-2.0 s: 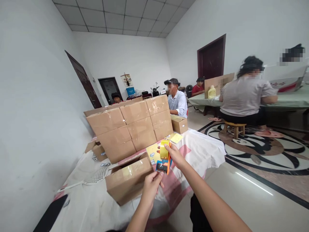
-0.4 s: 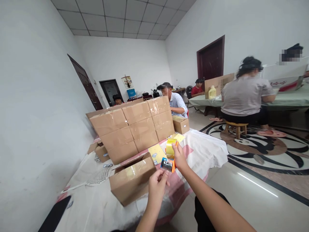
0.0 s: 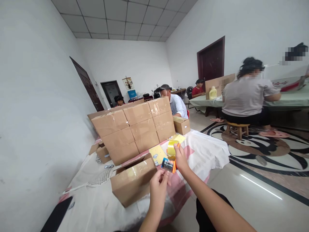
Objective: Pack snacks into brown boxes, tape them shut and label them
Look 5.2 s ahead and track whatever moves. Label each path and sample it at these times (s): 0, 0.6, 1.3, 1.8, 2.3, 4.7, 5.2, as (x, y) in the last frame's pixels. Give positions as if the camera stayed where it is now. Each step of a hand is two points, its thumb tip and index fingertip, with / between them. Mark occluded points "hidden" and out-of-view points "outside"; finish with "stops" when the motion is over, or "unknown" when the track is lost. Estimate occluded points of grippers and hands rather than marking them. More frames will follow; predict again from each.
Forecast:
orange and blue tape dispenser with yellow roll: (171, 157) (173, 155) (173, 156) (173, 154) (173, 155) (171, 159) (171, 163)
left hand: (169, 170)/(169, 177) (173, 173)/(169, 179) (173, 173)/(170, 180) (173, 175)/(169, 178) (174, 175)/(172, 180) (165, 172)/(166, 183) (166, 169)/(167, 181)

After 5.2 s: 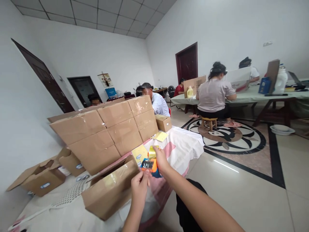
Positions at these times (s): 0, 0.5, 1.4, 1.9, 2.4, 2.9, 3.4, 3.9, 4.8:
orange and blue tape dispenser with yellow roll: (152, 162) (148, 161) (151, 159) (154, 160) (151, 157) (148, 154) stops
brown cardboard box: (110, 188) (110, 188) (110, 188) (110, 188) (110, 188) (110, 188) (110, 188) (116, 181) (114, 181)
strip of clear tape: hidden hidden hidden hidden (137, 168) (138, 163) (148, 152) (132, 155) (124, 168)
left hand: (147, 168)/(150, 180) (143, 172)/(145, 183) (146, 169)/(148, 179) (150, 172)/(150, 183) (136, 168)/(138, 167) (137, 170)/(138, 168) (131, 170)/(131, 167) (122, 176)/(117, 170) (124, 179)/(117, 169)
right hand: (154, 145)/(154, 148) (147, 147)/(148, 150) (154, 145)/(153, 147) (153, 147)/(153, 152) unknown

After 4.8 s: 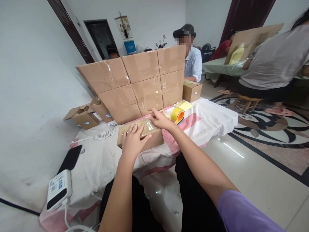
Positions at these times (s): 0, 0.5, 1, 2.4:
brown cardboard box: (141, 134) (141, 134) (142, 132) (210, 96)
left hand: (149, 135)/(143, 125) (149, 136)/(152, 127) (152, 136)/(156, 127) (155, 134)/(158, 123)
right hand: (151, 118)/(147, 111) (151, 120)/(147, 108) (170, 107)/(169, 106) (210, 106)/(226, 93)

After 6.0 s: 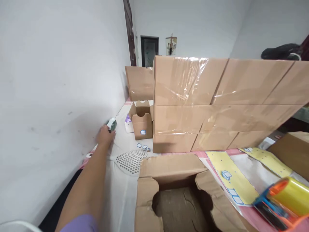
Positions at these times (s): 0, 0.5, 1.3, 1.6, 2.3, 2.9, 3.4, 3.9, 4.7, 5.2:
brown cardboard box: hidden (174, 209) hidden outside outside outside outside outside outside outside
green and white snack pack: (112, 124) (113, 138) hidden outside outside outside outside hidden hidden hidden

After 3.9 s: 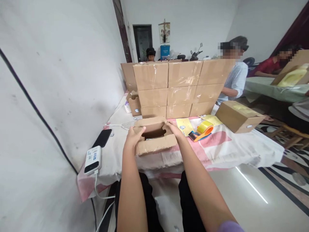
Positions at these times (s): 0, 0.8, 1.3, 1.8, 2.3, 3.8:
orange and blue tape dispenser with yellow roll: (202, 131) (202, 131) (202, 131) (200, 131) (196, 130) (198, 125)
left hand: (143, 126)/(139, 126) (138, 130)/(137, 125) (158, 139)/(160, 133) (158, 139)/(159, 131) (159, 138)/(159, 136) (192, 145)/(189, 151)
right hand: (164, 123)/(163, 123) (168, 139)/(164, 124) (166, 130)/(168, 119) (210, 125)/(214, 125) (194, 127)/(195, 124) (210, 118)/(201, 121)

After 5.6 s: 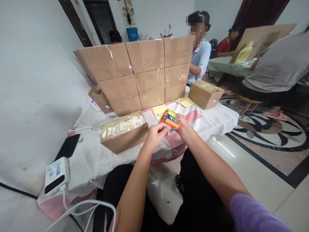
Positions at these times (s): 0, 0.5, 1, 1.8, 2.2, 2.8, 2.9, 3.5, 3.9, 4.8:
orange and blue tape dispenser with yellow roll: (170, 120) (177, 112) (180, 119) (166, 118) stops
brown cardboard box: (124, 131) (124, 131) (124, 131) (124, 131) (123, 130) (123, 131) (124, 131) (124, 130) (124, 131) (117, 136)
strip of clear tape: hidden (163, 131) (151, 127) (152, 100) (116, 114) (128, 122) hidden hidden hidden hidden
small blue and white label sticker: (159, 114) (159, 114) (159, 114) (159, 114) hidden hidden hidden (158, 115) (157, 116) (126, 125)
left hand: (169, 128)/(169, 133) (162, 130)/(164, 133) (150, 122)/(151, 123) (119, 126)/(120, 119) (120, 128)/(124, 126) (129, 133)/(133, 128) (128, 134)/(133, 129) (128, 132)/(133, 129) (128, 132)/(132, 129) (129, 123)/(132, 126)
right hand: (168, 112)/(168, 115) (183, 99)/(178, 106) (180, 110)/(184, 106) (155, 97)/(158, 105) (115, 113)/(120, 117) (128, 118)/(129, 111) (135, 110)/(138, 100) (160, 115)/(159, 113) (158, 117)/(158, 115) (138, 129)/(134, 124)

